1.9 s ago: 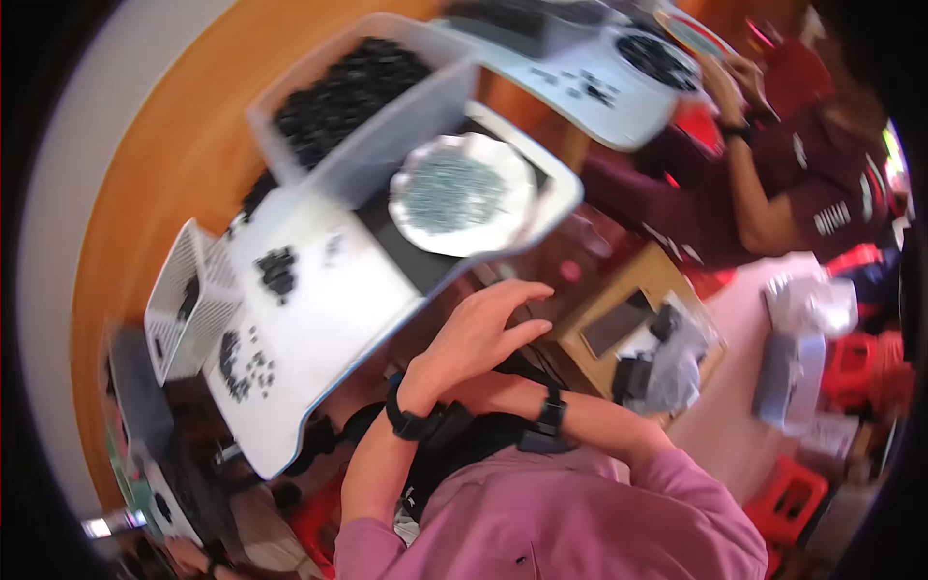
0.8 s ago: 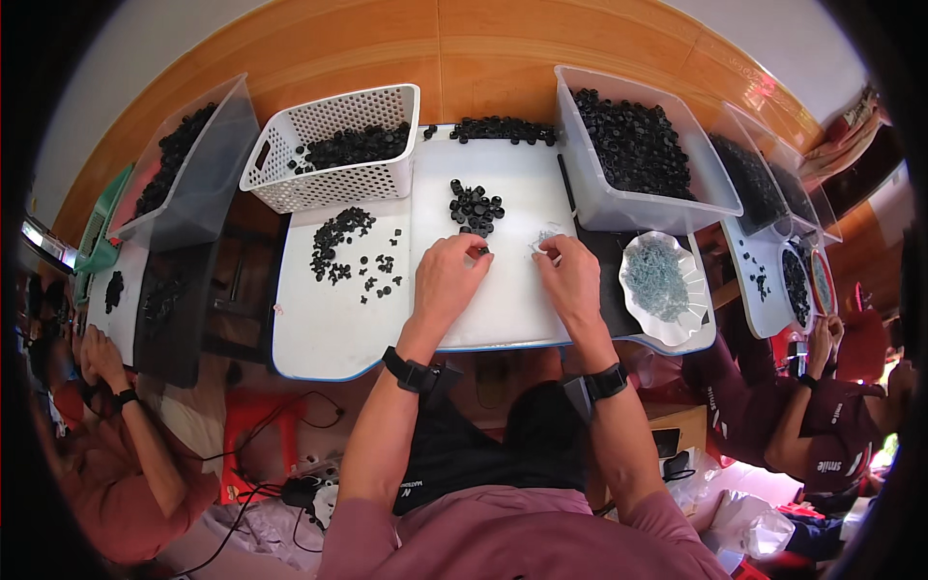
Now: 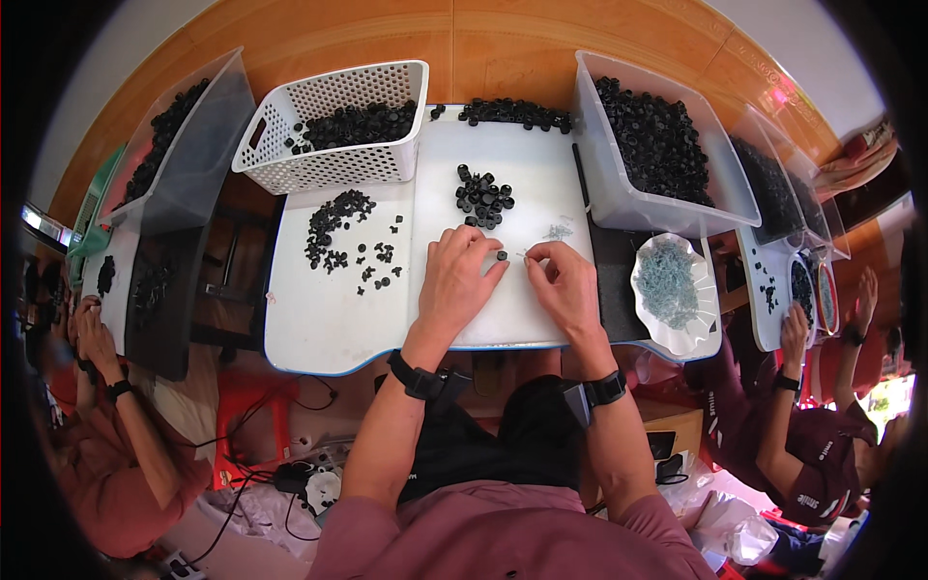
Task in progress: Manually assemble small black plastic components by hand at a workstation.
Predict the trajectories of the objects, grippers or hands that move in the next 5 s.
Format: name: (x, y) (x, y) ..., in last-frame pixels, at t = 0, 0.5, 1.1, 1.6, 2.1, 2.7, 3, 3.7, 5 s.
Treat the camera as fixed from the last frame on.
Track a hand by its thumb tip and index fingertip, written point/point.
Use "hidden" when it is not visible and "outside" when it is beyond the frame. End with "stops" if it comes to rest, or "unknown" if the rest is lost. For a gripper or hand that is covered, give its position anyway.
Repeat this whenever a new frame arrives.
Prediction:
small black plastic wheel: (502, 255) (500, 256) (501, 261) (503, 263) (509, 257) (524, 249) (526, 247) (522, 242) (507, 255)
small black plastic wheel: hidden hidden hidden hidden hidden hidden (467, 223) (491, 247) (500, 255)
left hand: (500, 267)/(496, 246) (500, 267)/(499, 251) (501, 268)/(501, 255) (503, 269)/(500, 255) (503, 268)/(500, 250) (481, 250)/(474, 226) (471, 229)/(461, 209) (491, 258)/(485, 235) (500, 267)/(499, 243)
right hand: (531, 263)/(533, 256) (520, 266)/(520, 257) (515, 266)/(514, 257) (512, 264)/(515, 259) (518, 259)/(513, 252) (529, 252)/(525, 245) (527, 248)/(524, 238) (524, 248)/(522, 236) (516, 258)/(514, 248)

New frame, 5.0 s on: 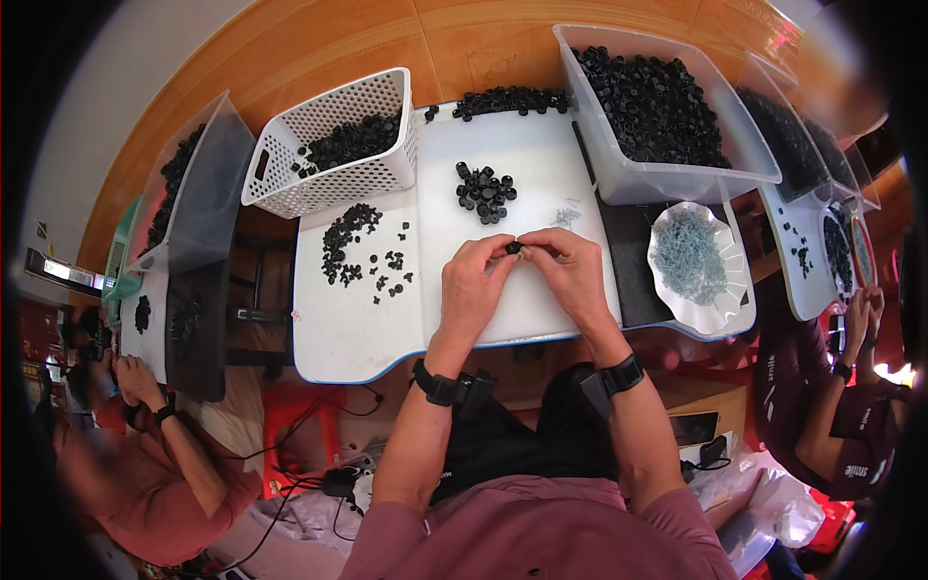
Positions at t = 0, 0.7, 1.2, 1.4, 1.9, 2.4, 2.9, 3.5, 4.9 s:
small black plastic wheel: (518, 246) (519, 249) (514, 252) (511, 251) (516, 251) (508, 252) (503, 247) (498, 242) hidden
left hand: (512, 259)/(508, 235) (517, 260)/(509, 243) (514, 261)/(504, 248) (513, 259)/(503, 246) (515, 259)/(505, 247) (510, 260)/(504, 246) (508, 257)/(508, 247) (504, 249)/(502, 238) (503, 239)/(493, 224)
right hand: (526, 249)/(523, 238) (528, 249)/(525, 240) (525, 254)/(522, 247) (522, 256)/(519, 250) (528, 252)/(524, 243) (524, 257)/(516, 250) (520, 262)/(518, 248) (542, 241)/(547, 234) (546, 238)/(547, 231)

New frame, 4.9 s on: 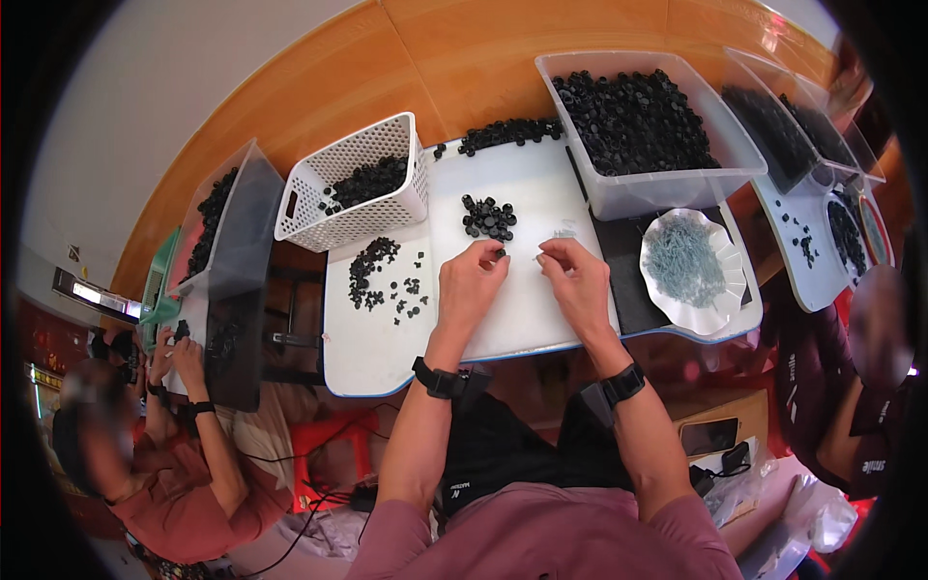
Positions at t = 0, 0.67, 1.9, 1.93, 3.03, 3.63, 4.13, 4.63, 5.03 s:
small black plastic wheel: (499, 252) (523, 269) (526, 266) (527, 265) (539, 254) (537, 253) (530, 262) stops
left hand: (506, 261)/(498, 247) (526, 276)/(520, 262) (527, 276)/(521, 260) (527, 277)/(522, 260) (491, 254)/(487, 243) (525, 272)/(517, 254) stops
right hand: (545, 256)/(545, 249) (534, 267)/(533, 259) (533, 268)/(528, 259) (534, 268)/(528, 259) (541, 259)/(535, 248) (541, 261)/(541, 249) (535, 268)/(532, 255) stops

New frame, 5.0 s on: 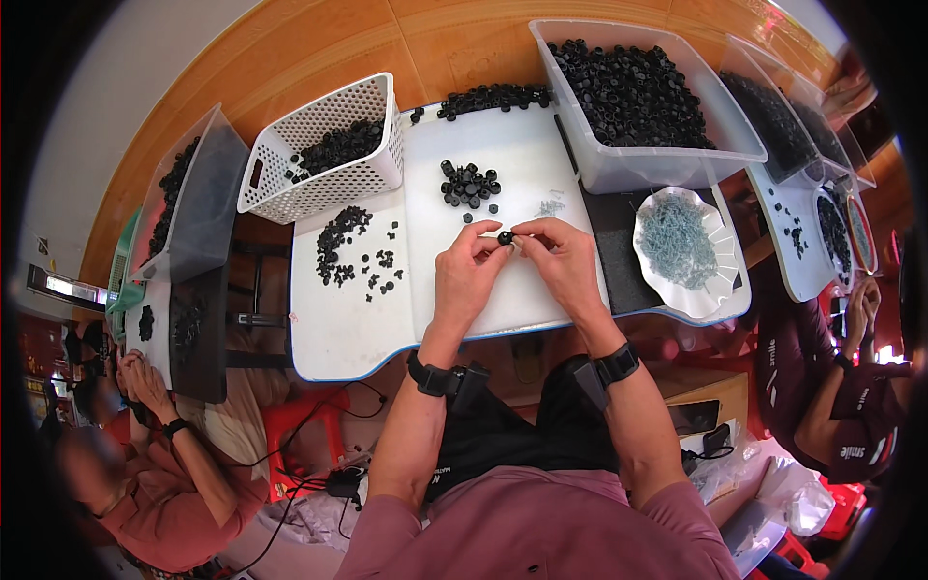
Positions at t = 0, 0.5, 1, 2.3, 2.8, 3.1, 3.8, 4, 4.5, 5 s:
small black plastic wheel: (467, 217) (467, 217) (467, 217) (467, 217) (467, 217) (467, 217) (467, 217) (466, 220) (489, 226) (512, 231)
thin metal axle pin: hidden hidden hidden hidden hidden hidden hidden (535, 217) (530, 224) (520, 232)
left hand: (506, 247)/(498, 229) (507, 248)/(499, 233) (506, 250)/(498, 236) (502, 248)/(500, 238) (497, 238)/(495, 227) (497, 242)/(494, 228) (455, 218)/(449, 200) (470, 231)/(462, 210) (490, 238)/(485, 221) (512, 242)/(506, 225)
right hand: (522, 239)/(517, 230) (519, 237)/(516, 229) (519, 243)/(515, 237) (557, 222)/(563, 206) (558, 220)/(561, 214) (561, 218)/(560, 214) (552, 216)/(552, 209) (546, 222)/(547, 213) (538, 228)/(538, 219) (527, 237)/(525, 229)

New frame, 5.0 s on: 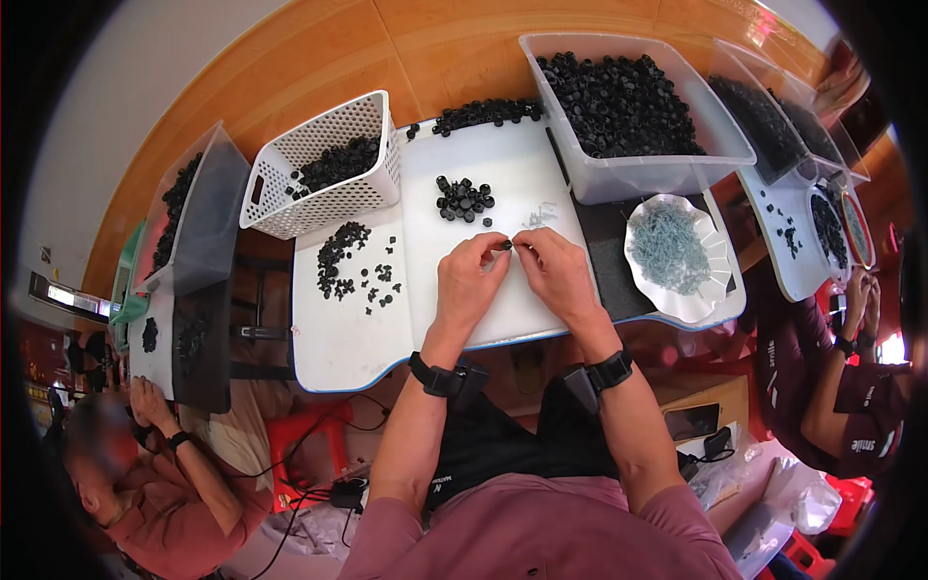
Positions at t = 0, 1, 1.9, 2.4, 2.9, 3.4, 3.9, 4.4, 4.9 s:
small black plastic wheel: (506, 244) (502, 252) (505, 242) (518, 237) (514, 240) (521, 232) (509, 244) stops
left hand: (507, 254)/(501, 238) (505, 256)/(503, 243) (507, 250)/(499, 237) (495, 243)/(491, 224) (456, 208)/(465, 196) (492, 246)/(490, 231) (499, 256)/(499, 240) (505, 258)/(500, 239) (508, 259)/(502, 239)

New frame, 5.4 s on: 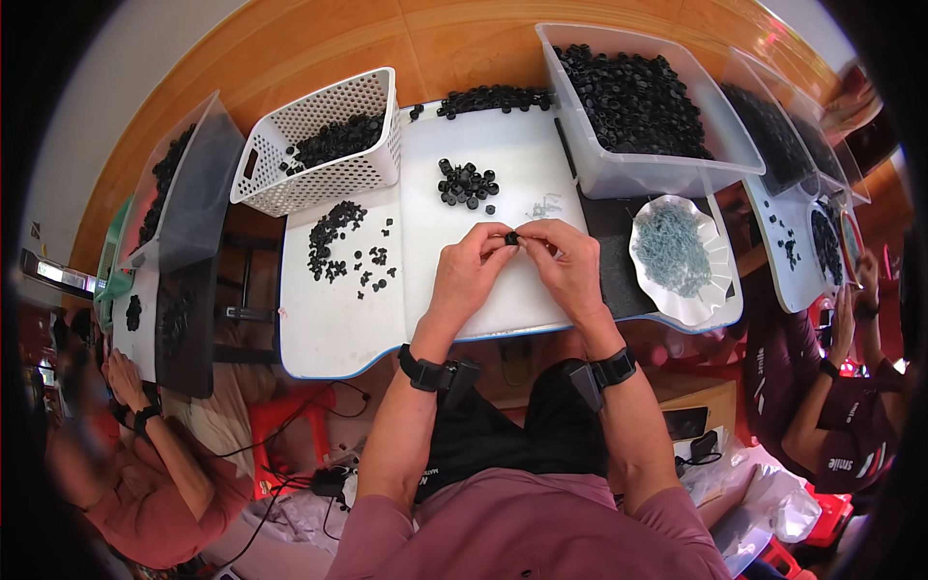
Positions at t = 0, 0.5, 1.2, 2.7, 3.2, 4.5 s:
small black plastic wheel: (515, 238) (516, 238) (510, 237) (478, 225) hidden hidden
small black plastic wheel: (509, 239) (509, 240) (508, 238) (473, 227) hidden hidden
left hand: (511, 250)/(504, 232) (512, 250)/(505, 234) (513, 246)/(505, 232) (479, 231)/(478, 218) (369, 135)/(363, 114) (495, 222)/(498, 203)
right hand: (526, 237)/(523, 230) (528, 239)/(525, 231) (524, 244)/(518, 239) (541, 226)/(545, 221) (547, 220)/(543, 209) (535, 222)/(542, 215)

